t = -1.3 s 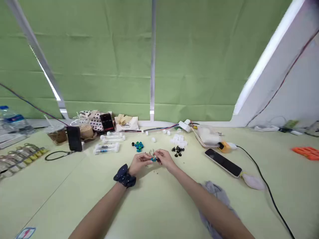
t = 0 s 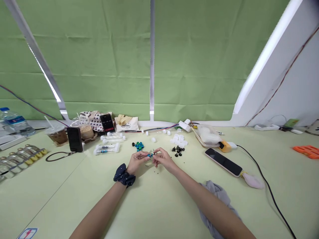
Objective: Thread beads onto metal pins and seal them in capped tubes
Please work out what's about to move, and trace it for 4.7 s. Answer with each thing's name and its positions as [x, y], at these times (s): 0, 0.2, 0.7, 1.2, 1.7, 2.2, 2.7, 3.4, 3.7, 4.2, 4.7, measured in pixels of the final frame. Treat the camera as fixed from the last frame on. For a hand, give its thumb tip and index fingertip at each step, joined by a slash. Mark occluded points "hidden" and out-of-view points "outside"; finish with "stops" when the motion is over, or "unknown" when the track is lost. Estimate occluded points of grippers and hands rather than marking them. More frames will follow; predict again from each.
metal pin with blue beads: [151, 155] [153, 160] [153, 159] [152, 157] [151, 156] [150, 156] [152, 157] [152, 157] [149, 156] [159, 152] [171, 143]
left hand: [149, 159]/[147, 157] [151, 162]/[150, 160] [151, 162]/[150, 160] [151, 161]/[149, 159] [150, 160]/[149, 158] [150, 159]/[148, 157] [151, 160]/[150, 158] [151, 159]/[150, 158] [151, 156]/[150, 155] [156, 145]/[156, 142] [155, 139]/[154, 137]
right hand: [154, 155]/[155, 154] [155, 152]/[157, 158] [154, 153]/[156, 158] [155, 153]/[156, 155] [154, 154]/[155, 156] [153, 155]/[156, 163] [154, 155]/[156, 151] [154, 155]/[155, 152] [153, 157]/[152, 149] [168, 143]/[163, 143] [183, 136]/[176, 136]

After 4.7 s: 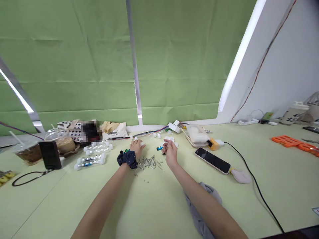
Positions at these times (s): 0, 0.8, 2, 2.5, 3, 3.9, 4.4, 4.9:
metal pin with blue beads: [160, 148] [151, 155] [136, 152] [129, 151] [129, 154] [137, 161] stops
clear tube with white end: [140, 145] [144, 159] [133, 155] [127, 152] [127, 155] [135, 161] stops
thin metal pin: hidden hidden hidden hidden [150, 164] [157, 143] [151, 150] hidden
left hand: [144, 145]/[143, 143] [138, 167]/[139, 163] [132, 163]/[132, 159] [126, 161]/[127, 156] [127, 163]/[128, 157] [133, 171]/[132, 165] [134, 173]/[133, 165] [133, 171]/[132, 164]
right hand: [171, 140]/[165, 141] [160, 143]/[156, 147] [167, 148]/[168, 146] [147, 166]/[148, 163] [150, 167]/[152, 168] [156, 145]/[157, 143] [151, 149]/[150, 149] unknown

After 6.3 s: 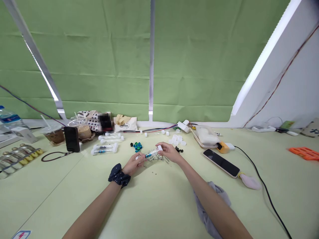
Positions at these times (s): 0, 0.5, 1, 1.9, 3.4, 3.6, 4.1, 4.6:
metal pin with blue beads: [149, 156] [149, 155] [150, 155] [99, 155] hidden [102, 155] stops
clear tube with white end: [150, 155] [149, 154] [149, 154] [101, 155] hidden [102, 155] stops
white tube cap: [160, 149] [160, 148] [160, 149] [113, 155] hidden hidden [114, 154] [114, 154]
left hand: [145, 156]/[143, 158] [146, 156]/[144, 158] [147, 157]/[145, 157] [95, 159]/[95, 151] unknown
right hand: [159, 153]/[157, 147] [158, 150]/[156, 146] [158, 150]/[156, 148] [154, 155]/[151, 151] [159, 152]/[157, 151] [159, 152]/[157, 151] [159, 154]/[157, 152] [157, 158]/[155, 156]

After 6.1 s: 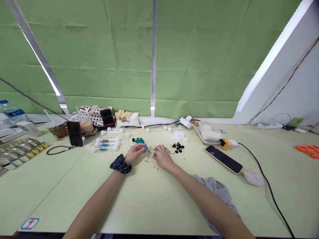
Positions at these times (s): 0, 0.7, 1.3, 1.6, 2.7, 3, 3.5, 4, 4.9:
left hand: [145, 149]/[147, 145] [145, 150]/[146, 147] [146, 152]/[146, 149] [149, 155]/[151, 151] [143, 146]/[144, 145] stops
right hand: [155, 156]/[154, 157] [160, 147]/[155, 147] [160, 147]/[156, 148] [158, 147]/[154, 147] [155, 156]/[155, 157] [156, 152]/[154, 153] [153, 154]/[152, 156] [149, 156]/[148, 159] [148, 158]/[148, 161]

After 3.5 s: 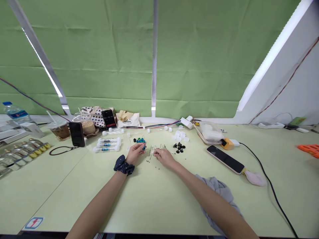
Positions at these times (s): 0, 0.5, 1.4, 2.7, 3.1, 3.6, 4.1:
thin metal pin: hidden hidden hidden hidden [147, 153] [150, 146] [151, 147]
right hand: [155, 154]/[154, 156] [150, 156]/[149, 158] [149, 158]/[149, 161] [149, 158]/[146, 159] [149, 157]/[146, 159] [154, 147]/[149, 145] [154, 148]/[149, 147]

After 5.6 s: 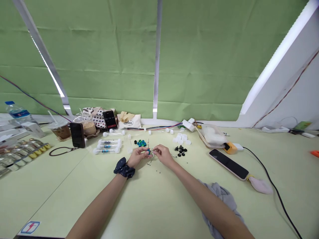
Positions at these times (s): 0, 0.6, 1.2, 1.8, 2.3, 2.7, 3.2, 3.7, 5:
right hand: [154, 151]/[153, 151] [156, 151]/[154, 152] [155, 150]/[155, 154] [154, 151]/[153, 155] [155, 151]/[153, 152] [155, 150]/[153, 154] [155, 152]/[153, 153] [154, 150]/[154, 153] [158, 161]/[156, 162]

